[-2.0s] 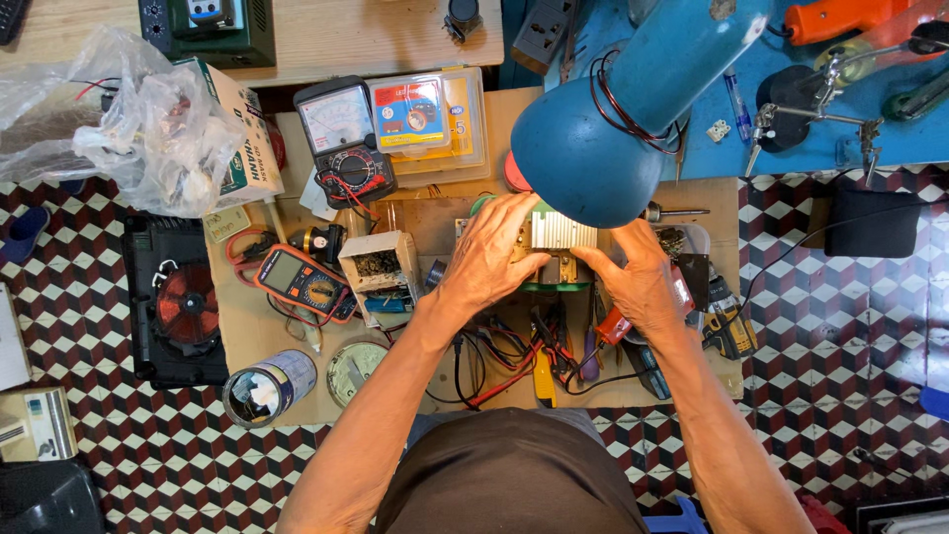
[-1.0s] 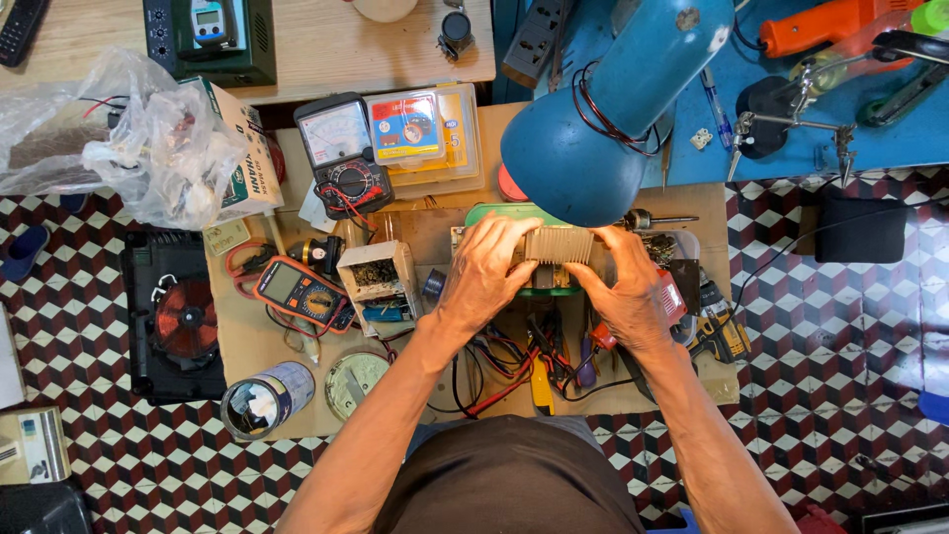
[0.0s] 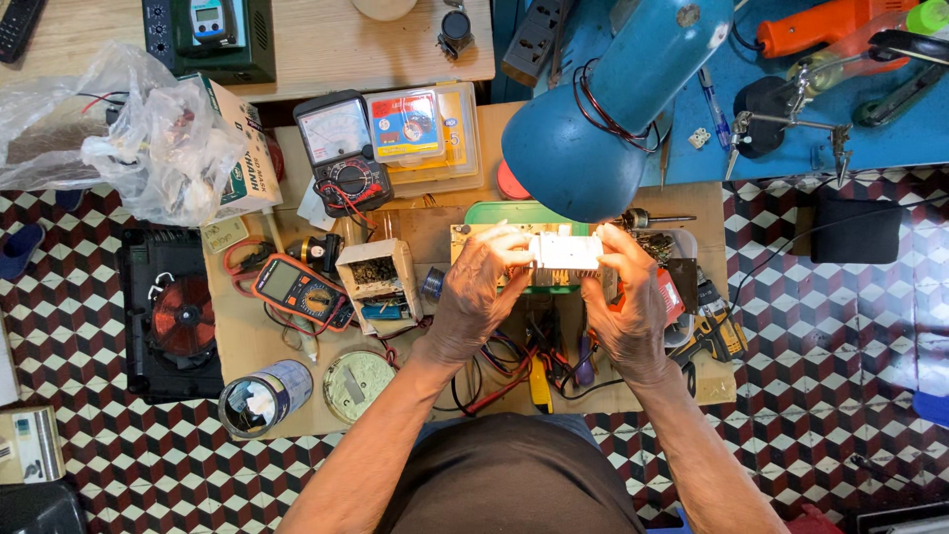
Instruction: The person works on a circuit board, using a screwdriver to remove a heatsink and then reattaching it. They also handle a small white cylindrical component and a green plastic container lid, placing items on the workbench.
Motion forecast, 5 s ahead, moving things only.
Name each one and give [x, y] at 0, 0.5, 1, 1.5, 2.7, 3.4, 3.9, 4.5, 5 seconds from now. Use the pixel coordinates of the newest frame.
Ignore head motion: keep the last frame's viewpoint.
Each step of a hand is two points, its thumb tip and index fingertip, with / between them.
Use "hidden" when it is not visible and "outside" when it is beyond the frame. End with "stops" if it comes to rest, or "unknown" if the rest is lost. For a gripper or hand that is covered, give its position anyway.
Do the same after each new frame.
green circuit board: [534, 273] [534, 273] [534, 273] [534, 273] [534, 273] [524, 252] [530, 250] [544, 264] [552, 285]
finned aluminium heatsink: [566, 254] [563, 253] [563, 253] [564, 254] [553, 230] [549, 235] [547, 233] [549, 237] [551, 224]
left hand: [526, 270]/[522, 253] [528, 272]/[516, 249] [527, 270]/[508, 232] [527, 272]/[491, 243] [524, 248]/[527, 210] [521, 256]/[522, 217] [523, 258]/[521, 210] [505, 283]/[531, 196] [538, 283]/[521, 194]
right hand: [585, 276]/[604, 254] [583, 274]/[603, 253] [583, 275]/[602, 252] [583, 275]/[604, 253] [576, 226]/[576, 217] [571, 226]/[577, 217] [591, 227]/[591, 218] [584, 281]/[581, 275] [578, 282]/[569, 270]

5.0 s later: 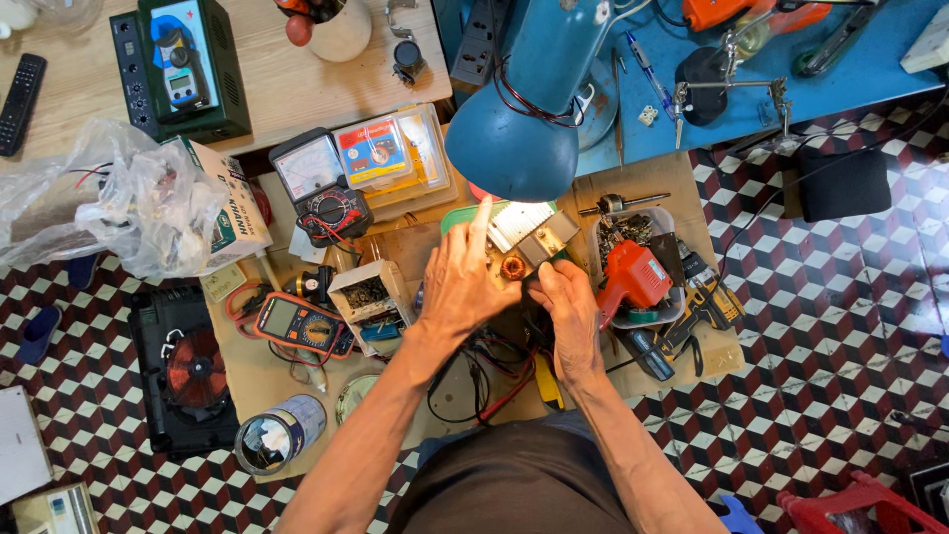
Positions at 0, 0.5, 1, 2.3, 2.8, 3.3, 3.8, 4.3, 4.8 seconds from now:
green circuit board: [501, 258] [493, 336] [461, 360] [446, 370] [449, 370] [455, 368] [378, 347] [392, 300] [483, 208]
finned aluminium heatsink: [517, 221] [536, 262] [516, 286] [493, 296] [495, 294] [505, 279] [438, 257] [436, 268] [450, 237]
left hand: [515, 278]/[483, 196] [536, 316]/[487, 258] [523, 324]/[493, 275] [501, 328]/[476, 283] [500, 328]/[472, 280] [537, 374]/[497, 296] [504, 317]/[490, 284] [487, 297]/[485, 266] [482, 260]/[492, 241]
right hand: [551, 271]/[545, 263] [570, 285]/[561, 263] [551, 306]/[541, 293] [526, 318]/[519, 312] [526, 318]/[518, 304] [529, 310]/[527, 295] [462, 324]/[481, 284] [481, 361]/[529, 282] [515, 326]/[547, 255]

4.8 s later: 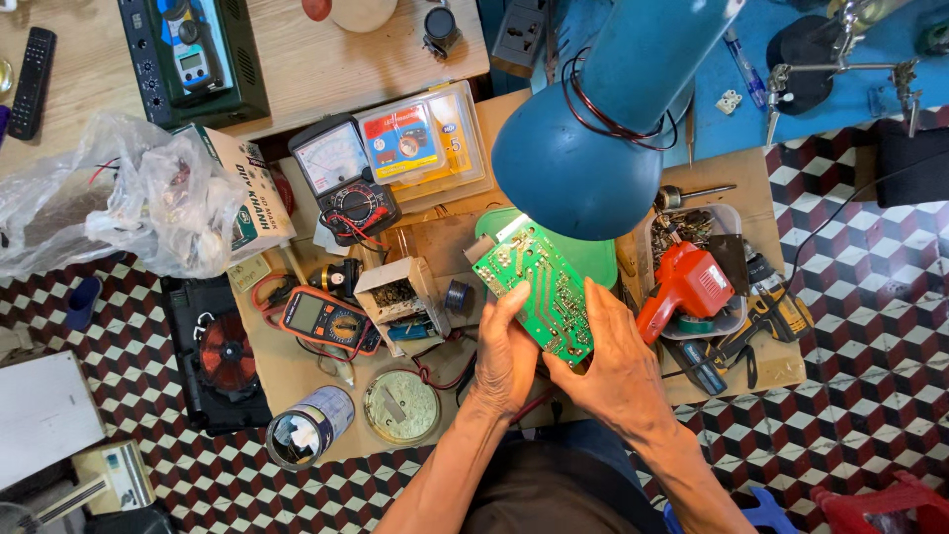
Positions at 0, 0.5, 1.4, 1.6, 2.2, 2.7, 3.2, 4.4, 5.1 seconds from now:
green circuit board: [543, 289] [542, 296] [518, 319] [468, 351] [446, 367] [494, 346] [558, 310] stops
finned aluminium heatsink: [482, 252] [475, 269] hidden hidden hidden hidden hidden [508, 271] [505, 274]
left hand: [519, 287]/[530, 258] [495, 273]/[514, 256] [467, 296]/[488, 277] [413, 335]/[437, 316] [373, 360]/[409, 333] [412, 325]/[444, 307] [479, 274]/[514, 259] [508, 265]/[537, 252] [504, 270]/[536, 257]
right hand: [552, 355]/[594, 278] [562, 358]/[589, 276] [547, 379]/[569, 298] [513, 407]/[516, 328] [485, 414]/[490, 342] [539, 255]/[542, 242] [603, 267]/[602, 260] [562, 270]/[562, 259] [562, 277]/[564, 269]

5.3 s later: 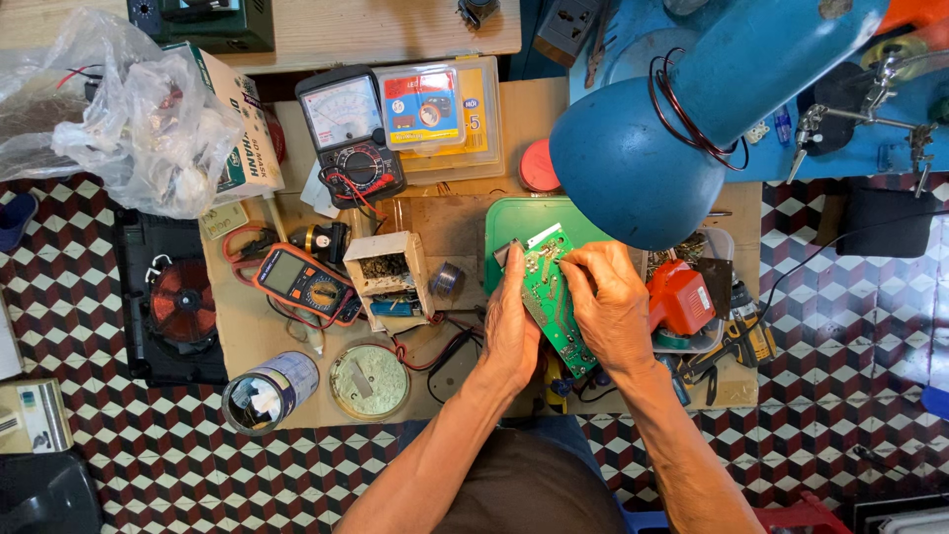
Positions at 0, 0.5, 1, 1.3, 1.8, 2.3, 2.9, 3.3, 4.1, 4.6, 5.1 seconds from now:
green circuit board: [553, 298] [549, 300] [546, 303] [544, 300] [524, 291] [484, 331] [496, 324] [548, 313] [557, 287] [554, 288] [541, 296]
purple-handled screwdriver: [614, 370] [614, 370] [614, 370] [614, 370] [614, 370] [614, 370] [616, 353] [605, 350] [685, 277] [656, 296] [583, 261]
left hand: [507, 253]/[537, 244] [508, 257]/[536, 246] [503, 256]/[533, 244] [498, 254]/[531, 243] [477, 261]/[510, 249] [414, 294]/[449, 286] [430, 279]/[470, 273] [483, 255]/[522, 247] [501, 237]/[531, 231] [493, 238]/[524, 231] [486, 248]/[515, 236]
right hand: [566, 267]/[571, 260] [558, 268]/[564, 264] [554, 266]/[558, 258] [563, 287]/[560, 257] [535, 308]/[535, 266] [479, 342]/[484, 299] [627, 381]/[631, 378] [601, 365]/[619, 366] [673, 285]/[700, 265] [603, 274]/[611, 267] [591, 269]/[584, 256]

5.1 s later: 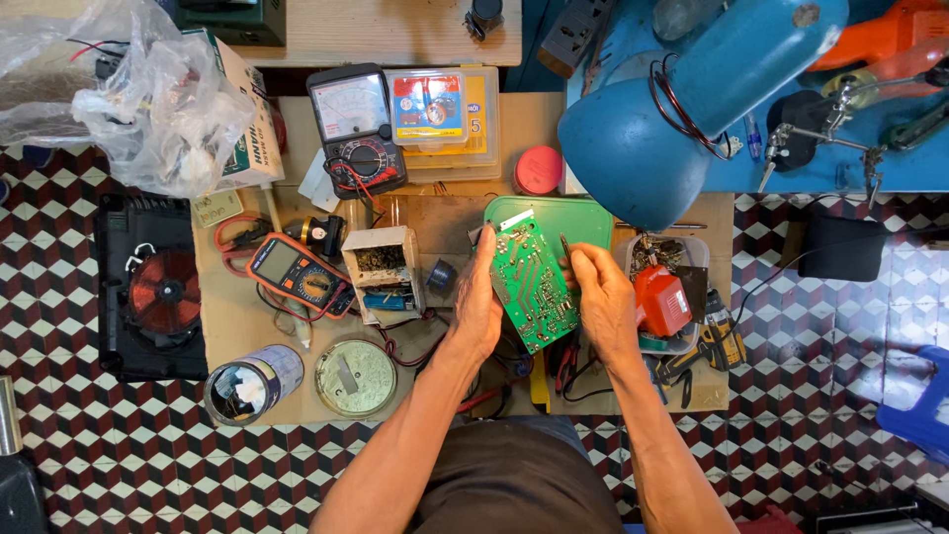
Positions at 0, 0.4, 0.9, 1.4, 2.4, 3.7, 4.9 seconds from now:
green circuit board: [531, 282] [515, 296] [470, 322] [454, 311] [440, 315] [442, 325] [454, 333]
purple-handled screwdriver: [568, 255] hidden hidden hidden hidden hidden [584, 309]
left hand: [483, 233]/[507, 228] [457, 248]/[491, 244] [401, 278]/[430, 267] [392, 265]/[433, 260] [381, 275]/[414, 267] [386, 281]/[423, 276] [392, 280]/[425, 276]
right hand: [577, 258]/[570, 248] [590, 247]/[571, 244] [529, 193]/[523, 180] [554, 161]/[554, 154] [567, 163]/[568, 152] [555, 150]/[556, 143] [559, 353]/[579, 347]

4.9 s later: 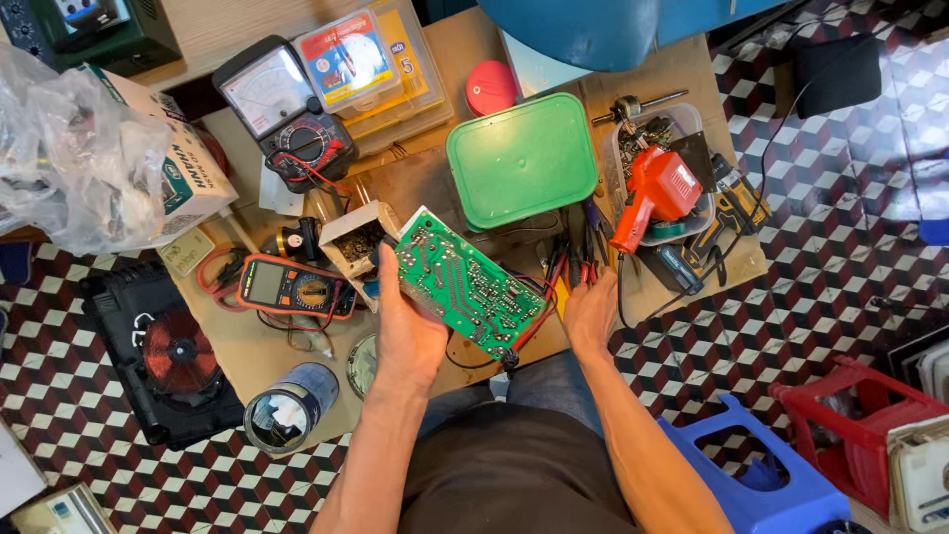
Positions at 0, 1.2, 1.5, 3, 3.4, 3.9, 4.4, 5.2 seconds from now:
green circuit board: [464, 286] [452, 285] [459, 274] [546, 192] [544, 177] [538, 176] stops
purple-handled screwdriver: [595, 225] [595, 225] [571, 266] [675, 139] [658, 115] [648, 111] stops
left hand: [382, 251]/[416, 239] [371, 251]/[402, 235] [383, 243]/[419, 229] [437, 168]/[481, 144] [468, 156]/[482, 145] [454, 157]/[477, 149] [460, 157]/[480, 150] [484, 170]/[471, 148]
right hand: [582, 281]/[601, 269] [587, 268]/[596, 259] [571, 321]/[574, 317] [611, 208]/[614, 220] [606, 185]/[611, 192] [598, 179]/[601, 189] [597, 181]/[598, 188] [590, 184]/[593, 190]

